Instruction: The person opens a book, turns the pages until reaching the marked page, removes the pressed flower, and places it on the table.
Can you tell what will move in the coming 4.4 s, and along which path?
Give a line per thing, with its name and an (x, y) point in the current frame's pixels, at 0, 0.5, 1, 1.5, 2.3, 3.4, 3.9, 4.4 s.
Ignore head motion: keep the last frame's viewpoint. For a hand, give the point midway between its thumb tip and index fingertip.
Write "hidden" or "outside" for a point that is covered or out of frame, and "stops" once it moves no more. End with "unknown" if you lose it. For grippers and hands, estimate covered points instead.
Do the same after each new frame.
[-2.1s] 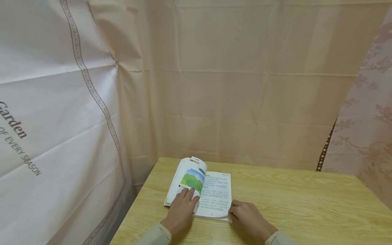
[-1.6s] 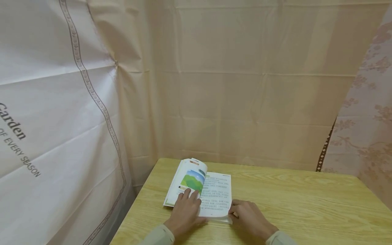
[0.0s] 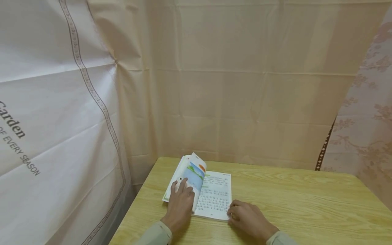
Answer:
left hand: (190, 197) (196, 202) (204, 213) (202, 206) (195, 194) (201, 205) (203, 209) (196, 196)
right hand: (228, 219) (227, 215) (229, 215) (228, 204) (228, 215) (228, 215) (226, 208) (227, 214)

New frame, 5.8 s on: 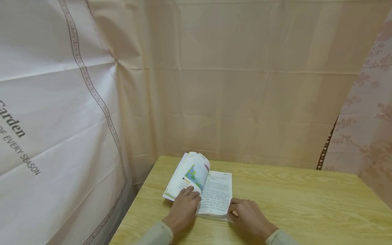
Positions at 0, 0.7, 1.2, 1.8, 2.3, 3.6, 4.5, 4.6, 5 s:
left hand: (199, 202) (201, 207) (198, 190) (196, 185) (195, 193) (200, 200) (198, 192) (196, 188) (195, 192)
right hand: (228, 215) (226, 205) (226, 213) (227, 219) (229, 215) (228, 214) (226, 206) (226, 210) (226, 216)

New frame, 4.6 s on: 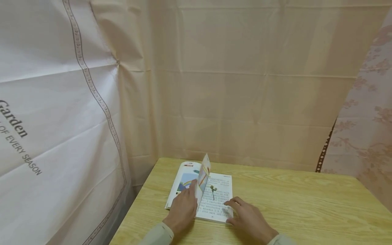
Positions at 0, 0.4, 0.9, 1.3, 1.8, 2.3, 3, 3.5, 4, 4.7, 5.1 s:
pressed flower sprig: (213, 191) (213, 191) (213, 191) (213, 191) (215, 189) (213, 191) (214, 191) (216, 189) (224, 187) (231, 187) (237, 188)
left hand: (196, 189) (195, 194) (194, 197) (196, 198) stops
right hand: (226, 211) (226, 218) (225, 207) (217, 195) (217, 196) (219, 196) (220, 197) (222, 195) (229, 195) (237, 196) (243, 196)

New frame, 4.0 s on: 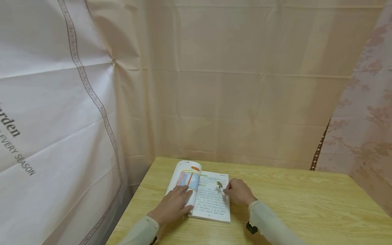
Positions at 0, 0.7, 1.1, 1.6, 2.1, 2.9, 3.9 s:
pressed flower sprig: (220, 186) (228, 186) (233, 186) (242, 189) (248, 194) (253, 199) (252, 200)
right hand: (226, 193) (234, 194) (240, 194) (248, 197) (255, 201) (258, 205) (226, 218)

